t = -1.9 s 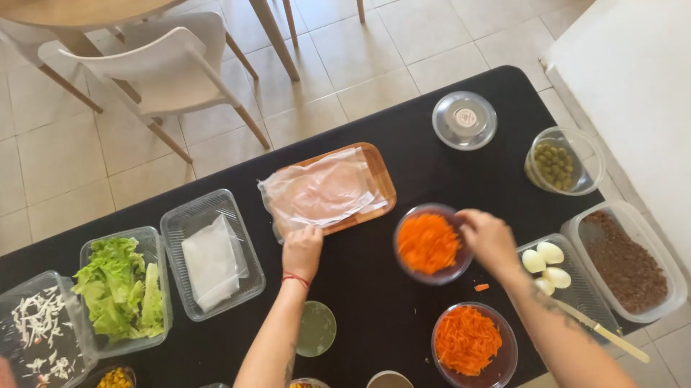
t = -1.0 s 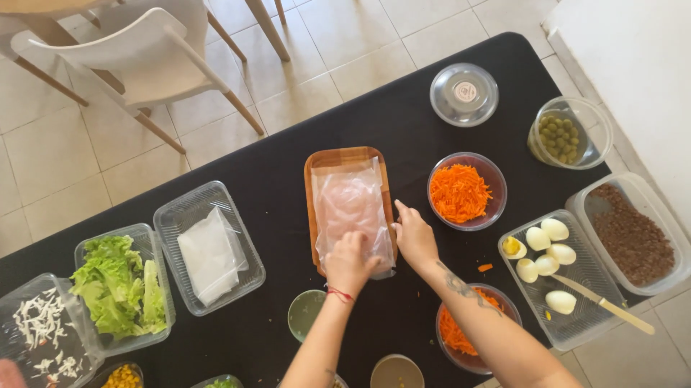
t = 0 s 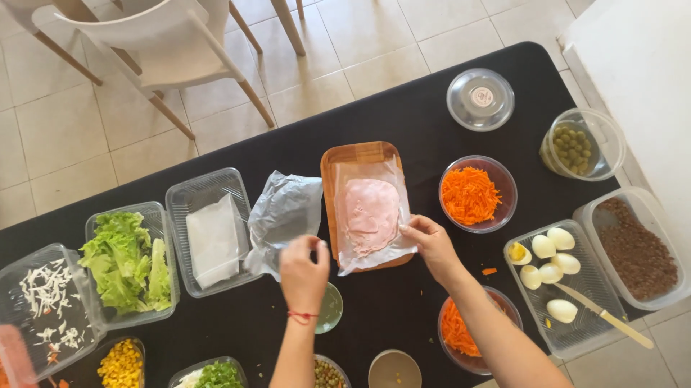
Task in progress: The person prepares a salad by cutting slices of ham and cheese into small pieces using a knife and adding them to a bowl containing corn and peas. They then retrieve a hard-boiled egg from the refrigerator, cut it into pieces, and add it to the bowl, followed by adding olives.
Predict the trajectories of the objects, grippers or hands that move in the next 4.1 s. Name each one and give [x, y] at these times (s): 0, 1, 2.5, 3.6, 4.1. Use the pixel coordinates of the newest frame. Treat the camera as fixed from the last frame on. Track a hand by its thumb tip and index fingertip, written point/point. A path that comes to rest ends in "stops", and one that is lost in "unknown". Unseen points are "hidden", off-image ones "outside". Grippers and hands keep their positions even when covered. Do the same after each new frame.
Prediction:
stack of ham slices on plastic: [370, 216] [302, 212] [299, 217] stops
knife with cream handle: [602, 313] [602, 313] [632, 320] [383, 178] [392, 189]
left hand: [319, 244]/[319, 242] [287, 225]/[268, 190] [358, 193]/[355, 194] [366, 204]/[367, 199] [375, 211]/[374, 205]
right hand: [401, 228]/[407, 231] [319, 227]/[337, 201] [646, 336]/[638, 331] [392, 198]/[392, 186] [393, 215]/[400, 206]

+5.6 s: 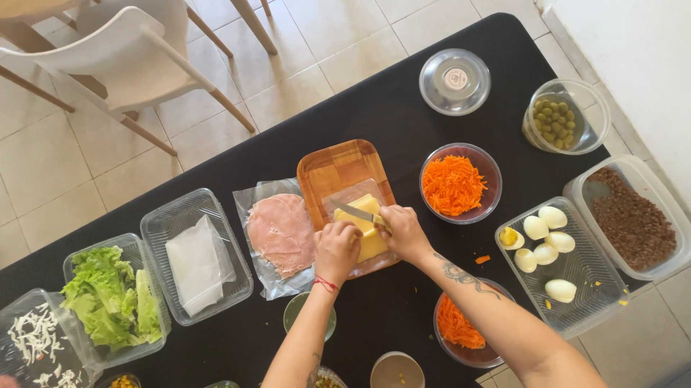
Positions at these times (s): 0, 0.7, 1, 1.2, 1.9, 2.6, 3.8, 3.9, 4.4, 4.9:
knife with cream handle: [369, 217] [376, 233] [376, 238] [383, 254] outside outside outside stops
cheese slice: [362, 228] [374, 250] [377, 258] [376, 278] outside outside outside outside outside outside
left hand: [358, 242]/[359, 237] [367, 259]/[366, 250] [377, 271]/[371, 262] [377, 280]/[381, 269] outside outside outside outside outside outside
right hand: [381, 232]/[381, 224] [389, 251]/[389, 238] [388, 260]/[388, 248] [389, 284]/[391, 268] outside outside outside stops

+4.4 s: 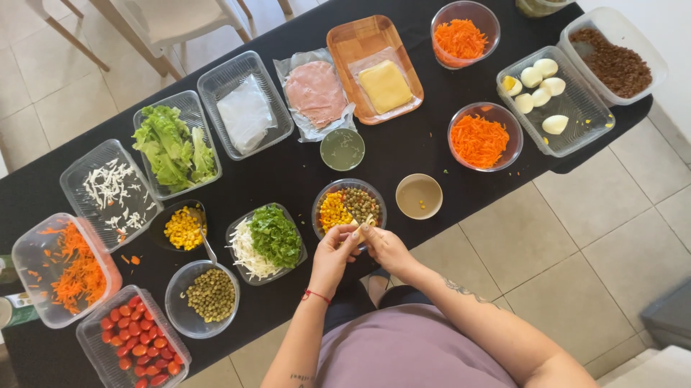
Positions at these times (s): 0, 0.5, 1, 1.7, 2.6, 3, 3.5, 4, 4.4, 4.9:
knife with cream handle: [361, 226] [360, 225] [364, 225] [356, 224] [377, 218] [407, 67] [387, 44] [387, 47] [392, 58] [393, 64]
cheese slice: [362, 230] [361, 228] [359, 232] [361, 230] [365, 200] hidden hidden hidden hidden hidden
left hand: [357, 234]/[356, 231] [359, 232]/[355, 229] [355, 228]/[352, 226] [359, 228]/[350, 224] [329, 119]/[329, 116] [366, 73]/[363, 66] [366, 73]/[365, 69] [376, 72]/[379, 66] [374, 75]/[375, 62] [376, 78]/[377, 74]
right hand: [364, 221]/[369, 246] [361, 218]/[369, 244] [368, 218]/[370, 245] [358, 227]/[366, 249] [378, 229]/[395, 224] [404, 79]/[408, 75] [393, 59]/[389, 45] [391, 58]/[387, 47] [394, 66]/[392, 59] [393, 72]/[397, 67]

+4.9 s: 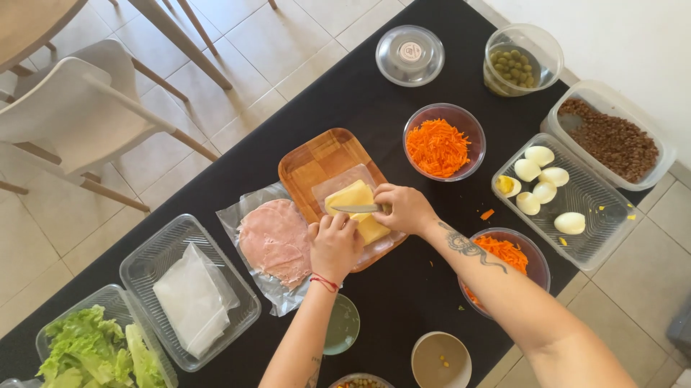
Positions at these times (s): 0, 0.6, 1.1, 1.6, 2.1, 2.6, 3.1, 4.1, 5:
knife with cream handle: [371, 208] [379, 213] [384, 231] [425, 374] outside outside outside outside outside
cheese slice: [363, 218] [371, 228] [378, 245] outside outside outside stops
left hand: [356, 232]/[356, 228] [359, 234]/[361, 227] [377, 258]/[372, 242] outside outside outside outside outside outside
right hand: [374, 219]/[377, 210] [381, 225]/[380, 213] [392, 246]/[387, 230] outside outside outside outside outside outside

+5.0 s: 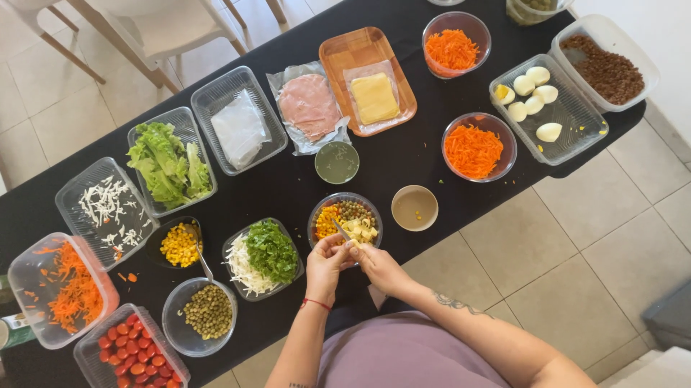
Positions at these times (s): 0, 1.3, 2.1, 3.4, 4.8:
knife with cream handle: [349, 238] [372, 219] [402, 87] [299, 75] [308, 95]
cheese slice: [353, 248] [358, 233] hidden hidden hidden
ham slice: hidden hidden hidden [296, 85] [301, 100]
left hand: [352, 241]/[346, 235] [353, 245]/[353, 231] [293, 87]/[301, 84] [289, 96]/[288, 94] [305, 97]/[307, 91]
right hand: [348, 244]/[356, 265] [374, 237]/[378, 224] [397, 108]/[398, 101] [308, 83]/[302, 74] [319, 104]/[311, 87]

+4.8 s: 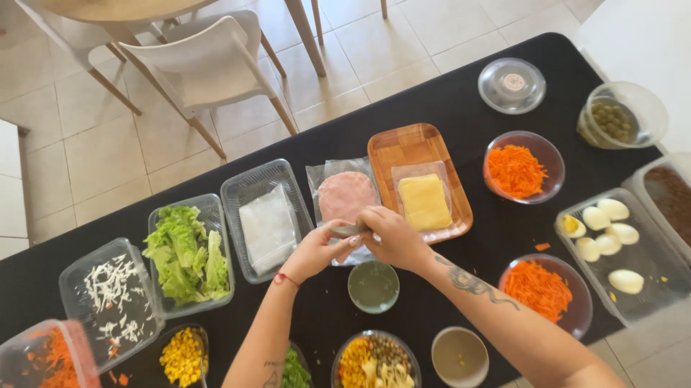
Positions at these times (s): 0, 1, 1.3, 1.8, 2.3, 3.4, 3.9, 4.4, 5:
knife with cream handle: [356, 228] outside [389, 387] outside outside outside outside outside outside
ham slice: [348, 239] outside outside outside outside outside outside outside outside
salad bowl with corn and peas: [375, 364] [376, 382] outside outside stops
left hand: [355, 246]/[357, 233] outside outside outside outside outside outside outside outside
right hand: [366, 239]/[361, 222] outside outside outside outside outside outside outside outside

